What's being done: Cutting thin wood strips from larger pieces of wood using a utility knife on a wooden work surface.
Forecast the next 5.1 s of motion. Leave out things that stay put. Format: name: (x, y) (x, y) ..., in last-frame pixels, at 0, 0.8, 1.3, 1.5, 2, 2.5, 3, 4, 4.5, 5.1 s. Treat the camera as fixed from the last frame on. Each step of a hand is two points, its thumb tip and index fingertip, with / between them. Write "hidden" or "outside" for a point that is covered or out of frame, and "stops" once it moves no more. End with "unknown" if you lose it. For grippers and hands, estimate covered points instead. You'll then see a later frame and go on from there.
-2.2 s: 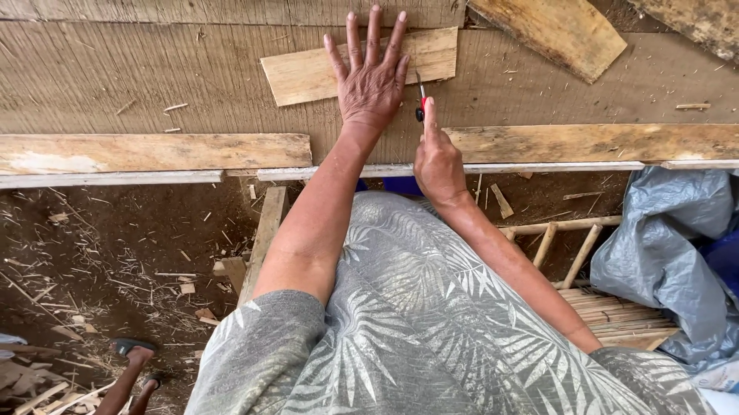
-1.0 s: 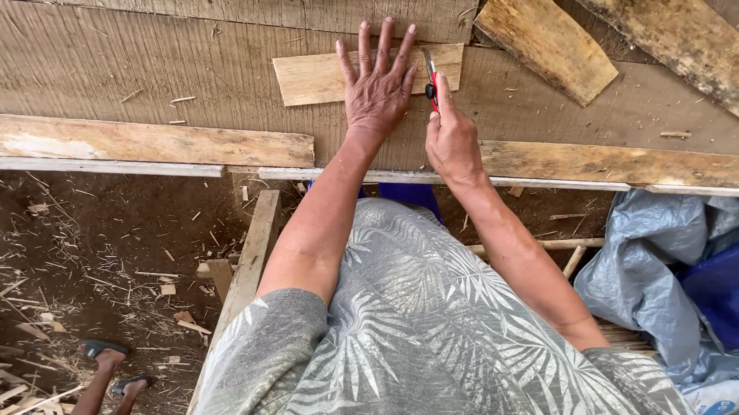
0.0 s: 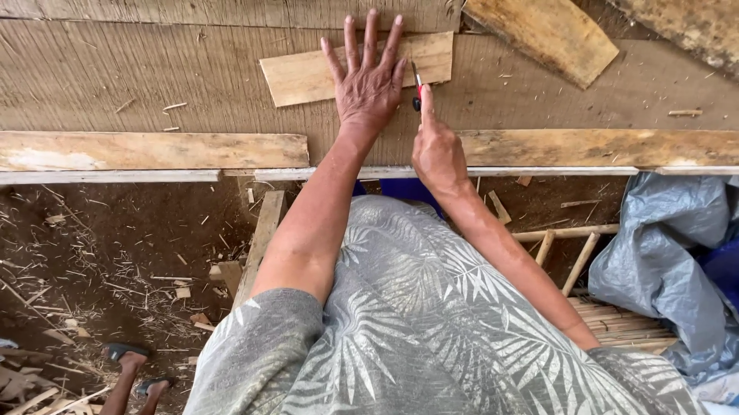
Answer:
red utility knife: (419, 95) (425, 124) (499, 82) (528, 74) (518, 179) (520, 212) (496, 245) (499, 245) (555, 229) (543, 229)
short pale wood strip: (349, 70) (349, 70) (349, 73) (360, 121) (397, 240) (444, 290) (434, 281) (424, 273) (407, 241) (413, 234)
small wood offcut: hidden hidden hidden hidden hidden (496, 268) (487, 262) (487, 264) (516, 242) (510, 241)
left hand: (406, 56)/(399, 16) (408, 56)/(394, 13) (392, 70)/(386, 51) (405, 114)/(399, 107) (410, 218)/(418, 203) (484, 280)/(488, 271) (459, 244)/(451, 242) (449, 255)/(440, 247) (413, 241)/(410, 232) (420, 218)/(421, 209)
right hand: (421, 125)/(430, 84) (428, 155)/(436, 119) (466, 106)/(479, 95) (488, 91)/(503, 86) (480, 194)/(494, 184) (501, 232)/(504, 226) (497, 250)/(500, 249) (492, 261)/(501, 260) (523, 241)/(531, 241) (517, 239)/(527, 242)

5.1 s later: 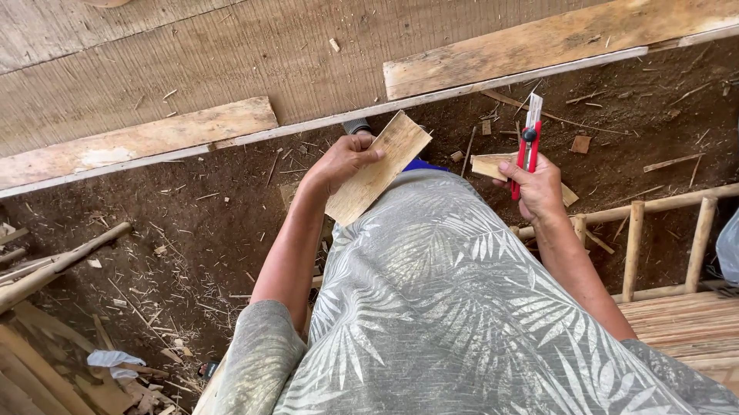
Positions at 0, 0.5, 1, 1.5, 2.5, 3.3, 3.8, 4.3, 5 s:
red utility knife: (528, 143) (539, 128) (469, 52) (525, 70) (526, 46) (520, 52) (489, 39) (390, 50) (391, 66)
short pale wood strip: (376, 168) (386, 162) (383, 90) (439, 45) (438, 36) (428, 47) (404, 59) (328, 92) (334, 96)
left hand: (383, 153)/(386, 146) (389, 156)/(389, 149) (334, 75)/(335, 58) (335, 48)/(333, 47) (318, 51)/(329, 57) (380, 101)/(372, 103) (337, 139)/(328, 139) (272, 126)/(261, 101) (287, 121)/(283, 90)
right hand: (501, 161)/(514, 163) (506, 146)/(515, 139) (445, 75)/(451, 70) (492, 79)/(502, 78) (492, 61)/(503, 58) (488, 67)/(497, 65) (464, 61)/(470, 56) (378, 76)/(384, 71) (384, 89)/(384, 81)

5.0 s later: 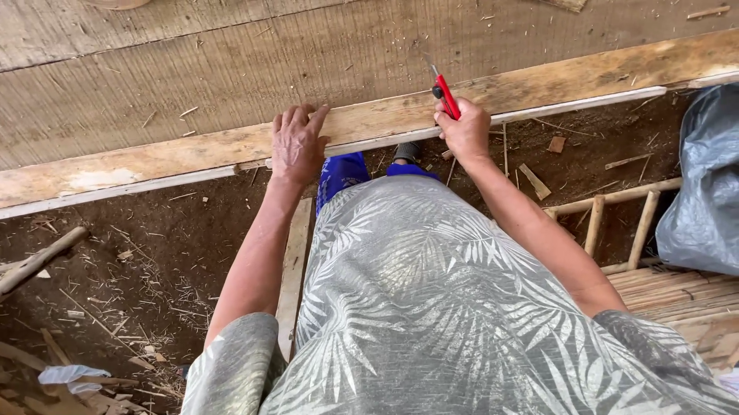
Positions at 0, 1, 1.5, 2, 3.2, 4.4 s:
red utility knife: (443, 92) (454, 84) (432, 86) (407, 85) (436, 62) (442, 87)
short pale wood strip: (381, 119) (378, 120) (362, 121) (359, 122) (354, 81) (383, 118)
long wood strip with dark stains: (618, 69) (618, 71) (597, 72) (584, 74) (588, 61) (588, 61)
left hand: (326, 142)/(327, 110) (376, 119)/(377, 93) (310, 139)/(303, 116) (305, 134)/(305, 114) (316, 93)/(323, 95) (303, 132)/(305, 118)
right hand: (433, 113)/(434, 106) (452, 93)/(459, 94) (434, 104)/(434, 86) (419, 98)/(419, 94) (421, 92)/(424, 86) (434, 114)/(439, 93)

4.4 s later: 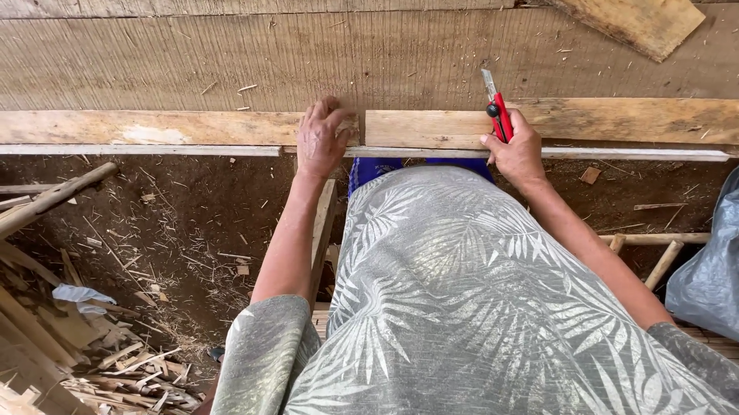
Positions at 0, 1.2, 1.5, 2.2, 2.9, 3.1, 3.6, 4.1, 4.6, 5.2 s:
red utility knife: (497, 111) (511, 96) (495, 99) (504, 109) (733, 90) (721, 100) (737, 109) (713, 115) stops
short pale wood strip: (430, 129) (426, 126) (420, 127) (422, 124) (444, 123) (451, 119) (440, 125) (428, 127) stops
long wood strip with dark stains: (652, 120) (684, 117) (687, 119) (713, 122) outside outside outside (689, 128) (676, 125) (688, 124)
left hand: (348, 128)/(353, 115) (380, 130)/(393, 112) (379, 130)/(391, 110) (431, 138)/(441, 108) (495, 138)/(513, 103) (487, 136)/(506, 101) (486, 125)/(502, 105) (460, 127)/(468, 110) (455, 116)/(454, 108) (457, 116)/(457, 106)
right hand: (482, 136)/(492, 116) (504, 120)/(510, 116) (496, 119)/(498, 98) (499, 133)/(512, 112) outside outside/(735, 104) outside (700, 127)/(717, 124) (715, 127)/(713, 129) (728, 123)/(738, 99)

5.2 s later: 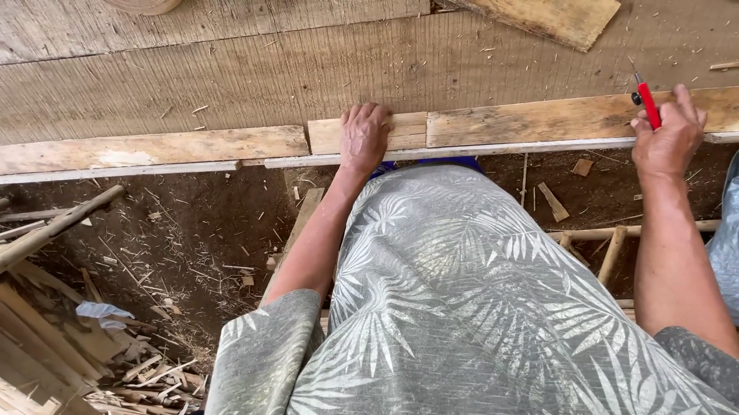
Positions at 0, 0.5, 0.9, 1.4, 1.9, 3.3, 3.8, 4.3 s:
red utility knife: (645, 99) (635, 108) (641, 114) (636, 110) (641, 107) hidden (589, 100) (320, 165)
long wood strip with dark stains: (635, 115) outside outside (581, 115) stops
long wood strip with white patch: (125, 151) (187, 147) (162, 147) (130, 148) (137, 149) (138, 144) (150, 139) (148, 128)
left hand: (392, 124)/(390, 114) (320, 133)/(313, 118) unknown
right hand: (659, 113)/(670, 87) (638, 118)/(639, 121) (657, 128)/(652, 110) (632, 125)/(633, 129) (656, 117)/(665, 93) unknown

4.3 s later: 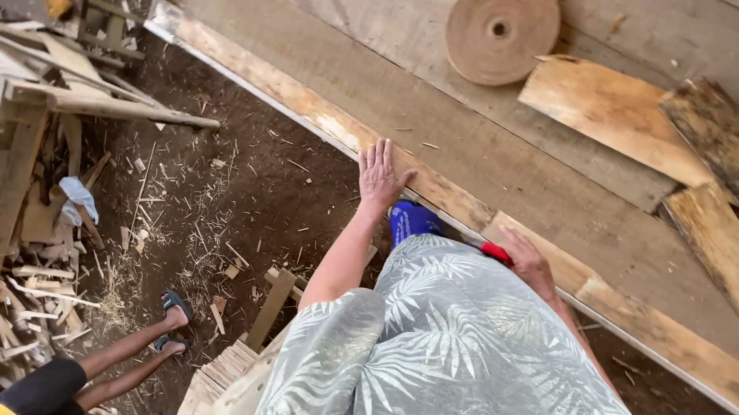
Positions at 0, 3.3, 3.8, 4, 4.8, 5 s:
red utility knife: (494, 251) (459, 215) (455, 203) (455, 204) (522, 241) (515, 237)
long wood strip with white patch: (329, 119) (326, 111) (341, 127) (341, 118) (362, 112) (369, 117)
left hand: (419, 173)/(389, 142) (168, 2)/outside unknown
right hand: (489, 260)/(492, 247) (450, 221)/(460, 210) (448, 211)/(458, 203) (451, 213)/(456, 209) (533, 256)/(533, 248) (532, 258)/(529, 246)

